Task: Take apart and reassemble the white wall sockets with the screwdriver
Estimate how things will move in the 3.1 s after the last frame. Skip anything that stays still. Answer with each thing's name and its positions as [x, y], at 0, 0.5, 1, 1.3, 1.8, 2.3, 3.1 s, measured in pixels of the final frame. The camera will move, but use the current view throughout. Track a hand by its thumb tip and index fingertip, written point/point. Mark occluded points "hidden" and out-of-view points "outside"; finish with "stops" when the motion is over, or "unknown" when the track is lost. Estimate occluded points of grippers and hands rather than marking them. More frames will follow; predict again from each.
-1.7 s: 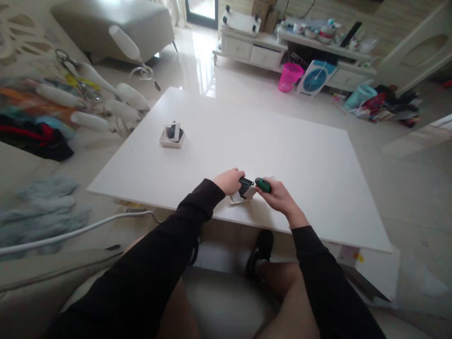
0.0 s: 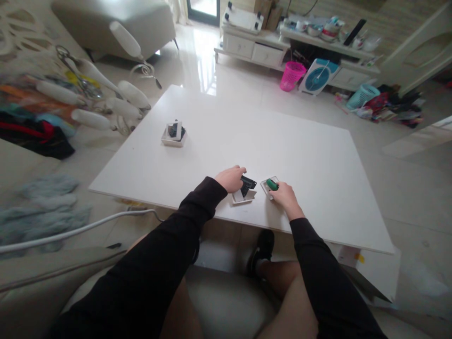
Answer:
green-handled screwdriver: [273, 186] [274, 188] [268, 180] [248, 188] [246, 186] [284, 184] [284, 180]
left hand: [238, 180]/[245, 174] [236, 180]/[244, 174] [234, 173]/[240, 168] [233, 165]/[238, 160] [235, 165]/[240, 162] [237, 166]/[242, 164] [236, 166]/[240, 166]
right hand: [272, 193]/[272, 189] [274, 194]/[272, 190] [263, 186]/[262, 184] [247, 194]/[244, 193] [246, 190]/[244, 190] [280, 187]/[281, 186] [280, 184]/[282, 186]

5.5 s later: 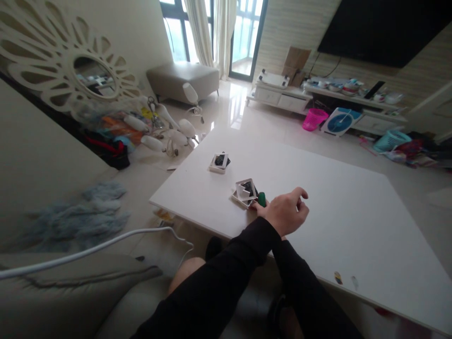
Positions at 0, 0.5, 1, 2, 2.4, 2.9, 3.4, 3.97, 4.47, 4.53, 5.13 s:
green-handled screwdriver: hidden [241, 191] [289, 199] [310, 203] [282, 208] [260, 201] [256, 200] [268, 206] [293, 200] [293, 199] [301, 192]

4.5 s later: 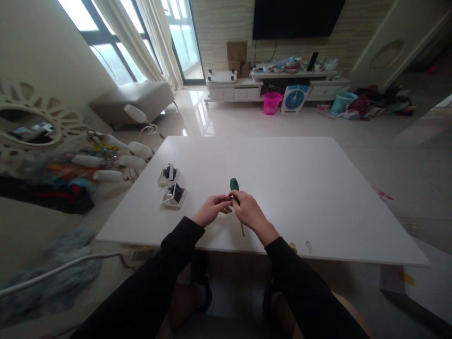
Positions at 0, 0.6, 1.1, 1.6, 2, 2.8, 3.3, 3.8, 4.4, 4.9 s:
green-handled screwdriver: [234, 189] [240, 181] [252, 179] [256, 177] [261, 173] [253, 182] [253, 183] [257, 198] [255, 193] [257, 195]
white socket box: [169, 178] [175, 175] [179, 173] [212, 172] [226, 195] [237, 207] [239, 207] [240, 206] stops
white square socket frame: [171, 171] [177, 169] [181, 167] [214, 165] [228, 187] [238, 202] [240, 202] [241, 200] stops
black socket module: [167, 173] [174, 170] [178, 168] [211, 166] [226, 188] [237, 202] [239, 202] [240, 200] stops
right hand: [233, 198]/[227, 198] [239, 193]/[232, 189] [251, 189]/[244, 186] [255, 188]/[247, 184] [259, 183]/[251, 178] [258, 192]/[247, 179] [255, 192]/[253, 177] [255, 199]/[255, 201] [254, 196]/[253, 197] [254, 196]/[256, 200]

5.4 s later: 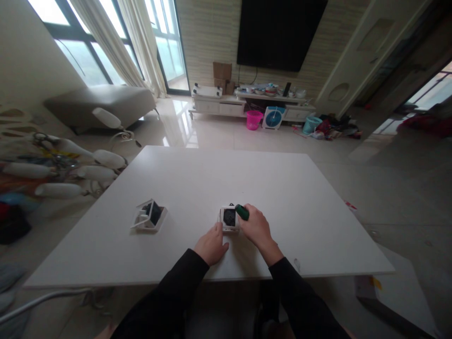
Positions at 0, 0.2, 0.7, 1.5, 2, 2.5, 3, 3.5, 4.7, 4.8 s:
green-handled screwdriver: [243, 213] [241, 216] [242, 216] [241, 222] [241, 226] [242, 224] [243, 218] [252, 212] stops
white socket box: [230, 222] [229, 223] [232, 222] [230, 223] [230, 225] [229, 224] [232, 226] [235, 233] [230, 238] [230, 238]
white square socket frame: [230, 218] [229, 218] [232, 216] [232, 215] [232, 216] [232, 215] [234, 216] [238, 214] [208, 221] [206, 221]
black socket module: [230, 218] [229, 217] [231, 217] [231, 215] [231, 215] [231, 215] [234, 216] [239, 218] stops
left hand: [225, 243]/[223, 230] [226, 245]/[223, 228] [228, 242]/[224, 228] [228, 248]/[227, 229] [229, 250]/[229, 233] [229, 250]/[230, 233] [231, 250]/[232, 232] [232, 242]/[233, 229] unknown
right hand: [241, 215]/[241, 216] [239, 218]/[239, 218] [241, 219]/[240, 215] [241, 225]/[242, 224] [241, 230]/[242, 226] [242, 227]/[244, 226] [238, 222]/[240, 225] [242, 214]/[246, 220] [246, 219]/[247, 217] [246, 220]/[247, 219]

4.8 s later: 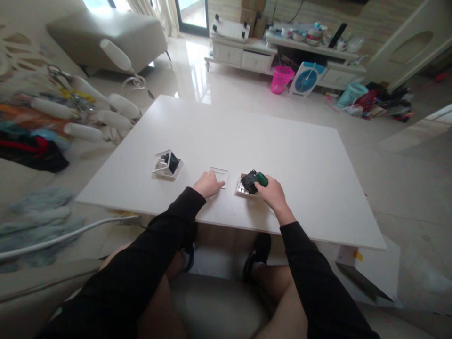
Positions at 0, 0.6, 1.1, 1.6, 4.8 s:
green-handled screwdriver: [263, 180] [269, 175] [261, 177] [255, 181] [244, 183]
black socket module: [250, 182] [254, 179] [243, 183] [229, 192] hidden
left hand: [221, 183]/[214, 177] [233, 187]/[233, 181] [248, 199]/[244, 174] [226, 205]/[227, 189] unknown
right hand: [256, 184]/[257, 183] [265, 181]/[261, 178] [252, 183]/[249, 181] [247, 184]/[245, 184] [237, 186]/[237, 186]

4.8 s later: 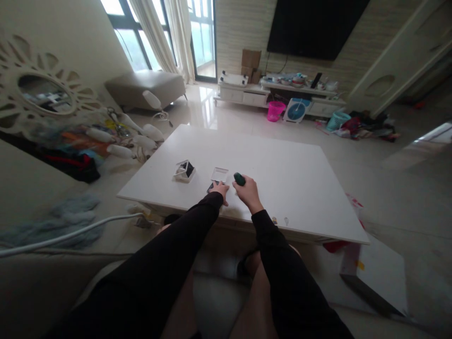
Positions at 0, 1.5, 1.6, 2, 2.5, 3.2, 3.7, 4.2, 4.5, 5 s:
green-handled screwdriver: [240, 180] [244, 216] [243, 216] [243, 216] [239, 217] stops
right hand: [235, 181]/[235, 182] [245, 222]/[243, 213] [245, 222]/[243, 213] [248, 220]/[243, 217] [244, 220]/[240, 216] [243, 220]/[238, 216] stops

